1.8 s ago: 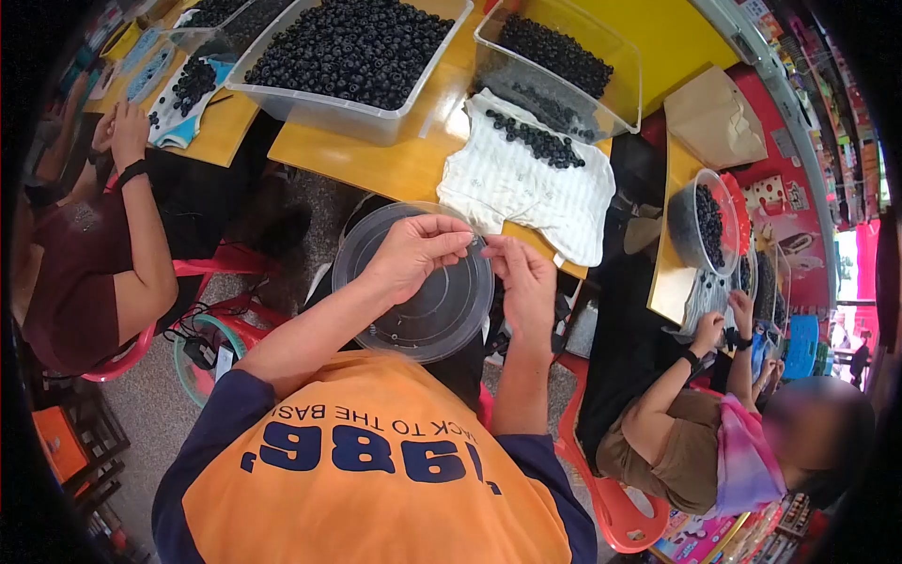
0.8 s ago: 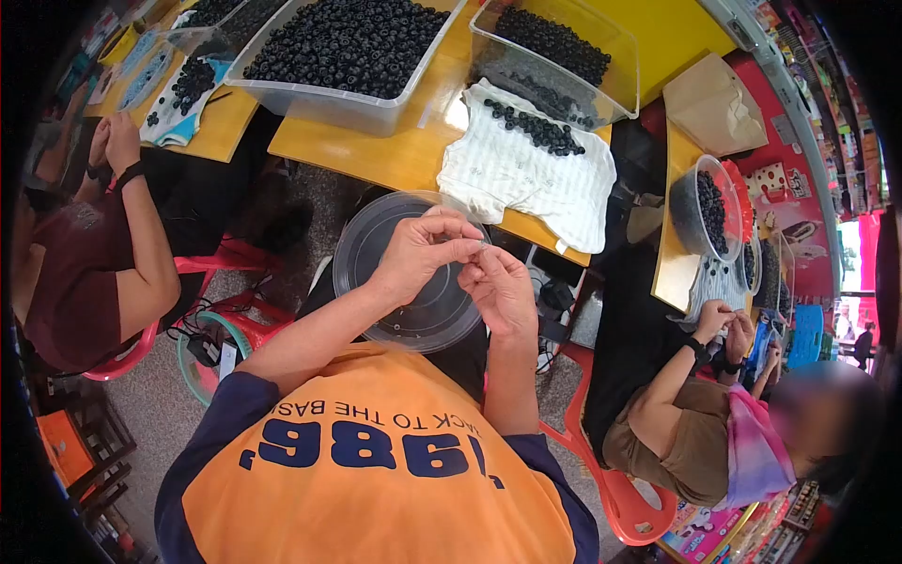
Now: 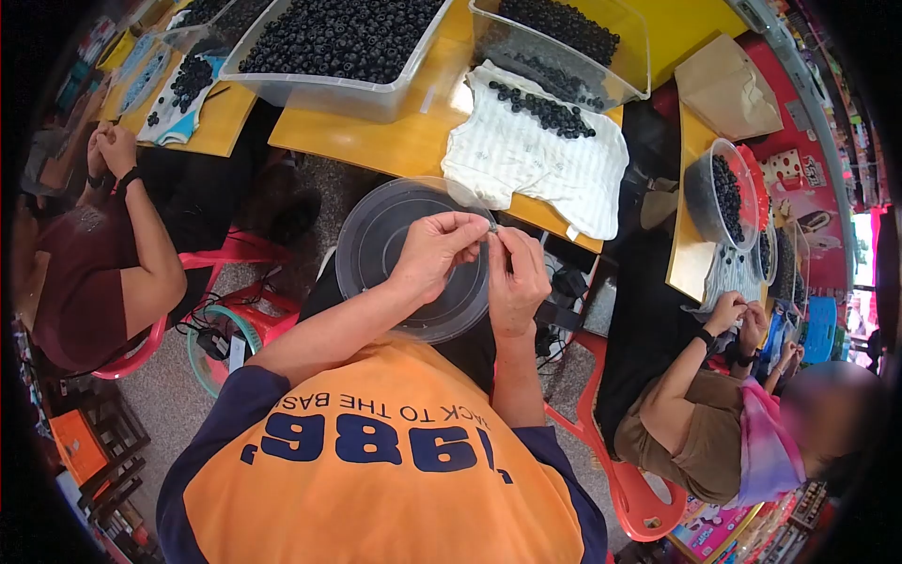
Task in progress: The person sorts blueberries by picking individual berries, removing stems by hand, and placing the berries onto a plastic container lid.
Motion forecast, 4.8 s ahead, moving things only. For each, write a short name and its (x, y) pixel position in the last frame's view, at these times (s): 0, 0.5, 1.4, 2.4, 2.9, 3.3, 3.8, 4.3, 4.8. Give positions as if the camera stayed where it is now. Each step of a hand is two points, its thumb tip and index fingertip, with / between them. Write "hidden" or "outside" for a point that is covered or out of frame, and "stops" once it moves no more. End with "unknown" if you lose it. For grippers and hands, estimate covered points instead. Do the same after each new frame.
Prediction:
tiny silvery piece: hidden hidden hidden hidden hidden hidden (375, 274) (411, 260) (428, 238)
left hand: (480, 224)/(484, 224) (482, 239)/(488, 227) (486, 231)/(483, 226) (515, 134)/(517, 132) (478, 120)/(485, 115) (350, 215)/(360, 205) (350, 261)/(358, 250) (399, 270)/(410, 254) (417, 241)/(425, 234)
right hand: (495, 238)/(505, 229) (500, 238)/(496, 233) (486, 246)/(489, 236) (562, 150)/(566, 145) (579, 181)/(576, 176) (396, 295)/(391, 284) (382, 282)/(379, 274) (422, 258)/(413, 259) (432, 249)/(435, 239)

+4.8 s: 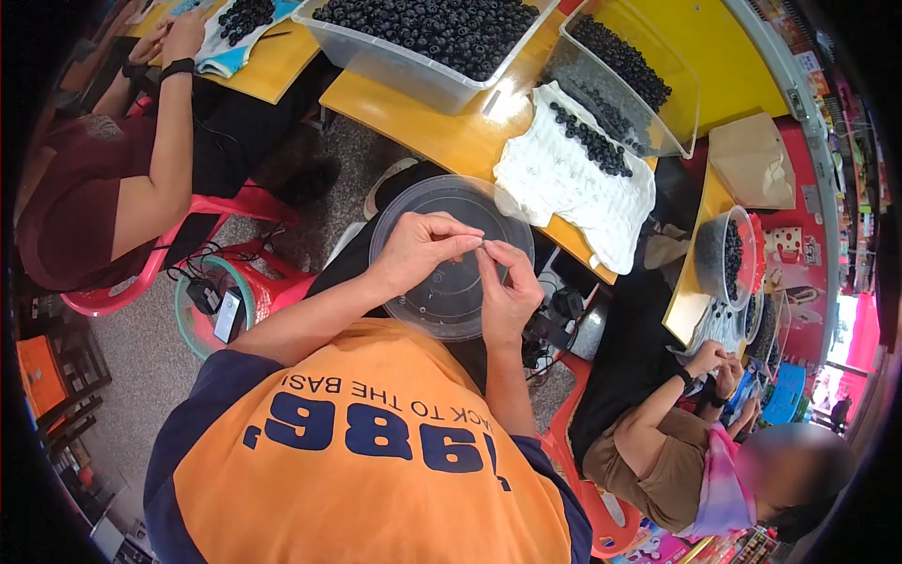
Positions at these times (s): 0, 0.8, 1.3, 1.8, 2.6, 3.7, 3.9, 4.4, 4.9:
tiny silvery piece: (483, 241) (481, 255) (497, 248) (516, 260) (506, 261) hidden hidden hidden hidden
left hand: (473, 242)/(480, 237) (472, 254)/(482, 247) (471, 242)/(475, 246) (506, 259)/(514, 253) (495, 263)/(499, 256) (561, 188)/(557, 185) (565, 178)/(563, 173) (528, 208)/(536, 209) (516, 236)/(523, 235)
right hand: (483, 252)/(489, 244) (492, 257)/(478, 251) (498, 259)/(503, 248) (523, 267)/(516, 260) (508, 268)/(499, 263) (592, 223)/(599, 221) (606, 230)/(609, 225) (540, 229)/(535, 223) (527, 246)/(529, 236)

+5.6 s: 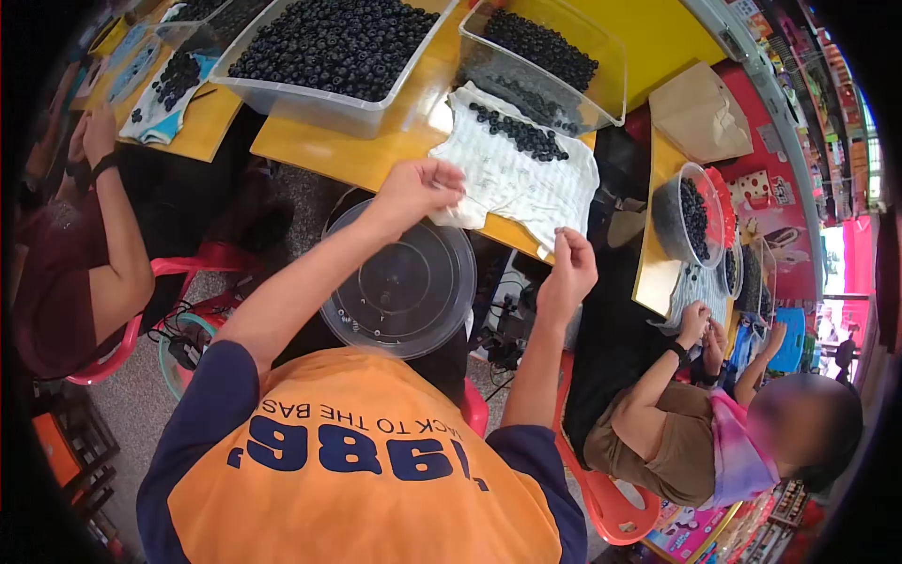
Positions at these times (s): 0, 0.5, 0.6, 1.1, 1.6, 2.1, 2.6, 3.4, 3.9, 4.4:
tiny silvery piece: hidden hidden hidden hidden (366, 319) (395, 284) (402, 269) (402, 266) (424, 255) (410, 248)
left hand: (458, 187)/(461, 172) (460, 153)/(471, 141) (459, 157)/(466, 146) (358, 223)/(364, 205) (329, 285)/(334, 270) (380, 296)/(384, 283) (391, 267)/(398, 268) (392, 262)/(399, 257) (412, 259)/(419, 250) (398, 249)/(407, 247)
right hand: (564, 231)/(565, 225) (549, 205)/(554, 201) (554, 208)/(558, 203) (372, 320)/(369, 307) (377, 321)/(372, 310) (404, 284)/(397, 274) (408, 278)/(410, 266) (558, 185)/(562, 181) (440, 258)/(425, 255) (433, 272)/(438, 260)

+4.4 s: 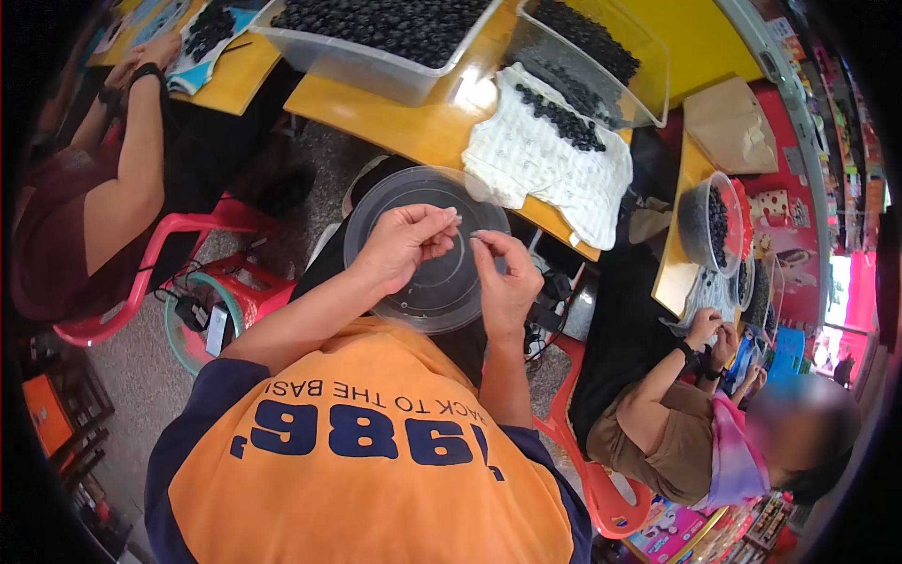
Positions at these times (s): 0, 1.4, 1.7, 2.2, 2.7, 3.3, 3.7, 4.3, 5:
tiny silvery piece: hidden hidden hidden (433, 258) (437, 267) (445, 246) (452, 251) (445, 256) (444, 261)
left hand: (446, 218)/(454, 218) (454, 151)/(460, 141) (373, 203)/(381, 195) (398, 267)/(408, 246) (423, 276)/(437, 261) (436, 250)/(445, 243) (441, 249)/(450, 241) (434, 259)/(443, 249) (435, 260)/(446, 259)
right hand: (479, 246)/(486, 234) (456, 258)/(458, 247) (388, 302)/(381, 285) (434, 262)/(437, 254) (450, 259)/(441, 260) (448, 256)/(452, 245) (463, 252)/(450, 254) (444, 264)/(447, 255) (448, 267)/(453, 261)

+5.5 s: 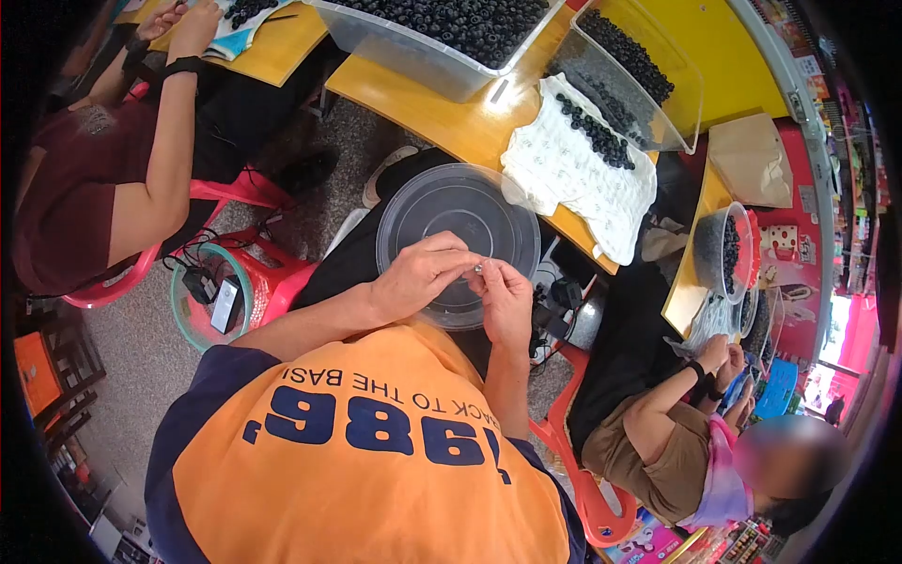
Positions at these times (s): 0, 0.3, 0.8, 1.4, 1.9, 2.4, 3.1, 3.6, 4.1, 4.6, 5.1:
tiny silvery piece: (479, 268) (480, 269) (472, 287) (470, 288) (471, 277) (481, 262) (477, 262) (476, 264) (469, 269) (464, 257) (479, 250)
left hand: (464, 270)/(477, 261) (459, 274)/(475, 264) (458, 286)/(474, 277) (458, 289)/(472, 284) (459, 275)/(473, 268) (466, 265)/(478, 257) (466, 264)/(477, 256) (461, 264)/(472, 254) (456, 272)/(464, 261) (462, 250)/(453, 257) (439, 211)/(441, 222)
right hand: (488, 263)/(475, 261) (486, 269)/(471, 275) (470, 288)/(465, 286) (470, 293)/(460, 288) (478, 276)/(465, 276) (486, 267)/(475, 266) (476, 274)/(478, 262) (479, 270)/(485, 261) (469, 274)/(460, 267) (464, 267)/(469, 258) (486, 258)/(487, 248)

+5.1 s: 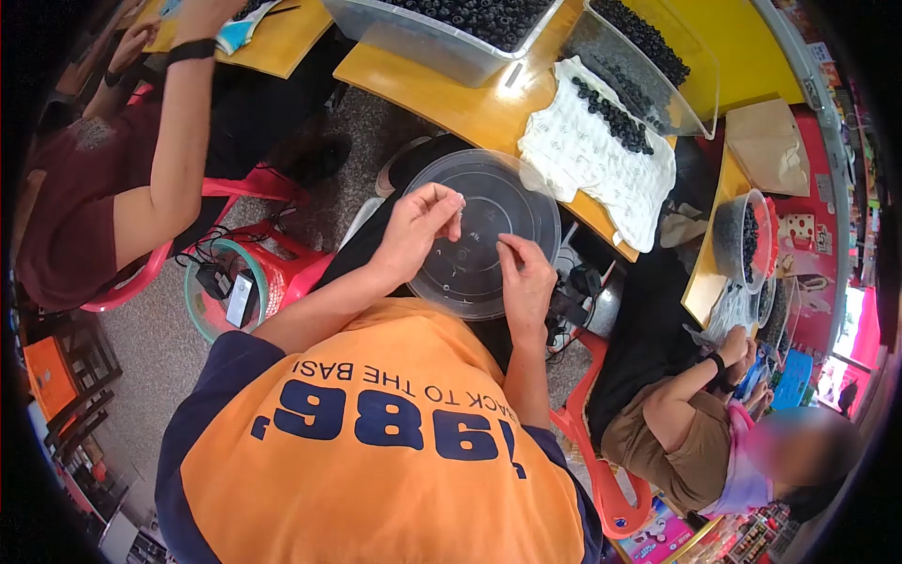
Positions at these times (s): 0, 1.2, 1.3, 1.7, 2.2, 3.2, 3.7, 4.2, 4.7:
small dark round berry: hidden hidden hidden hidden hidden hidden hidden (578, 77) (515, 199)
left hand: (457, 198)/(459, 210) (482, 231)/(478, 254) (484, 231)/(481, 251) (493, 248)/(501, 238) (493, 229)/(467, 248) (490, 155)/(488, 148) (580, 77)/(585, 74) (581, 87)/(585, 78) (500, 196)/(513, 189)
right hand: (506, 246)/(507, 236) (493, 250)/(497, 240) (506, 248)/(508, 235) (506, 247)/(507, 240) (522, 253)/(515, 264) (557, 249)/(562, 240) (570, 258)/(573, 251) (566, 257)/(571, 249) (549, 235)/(557, 224)

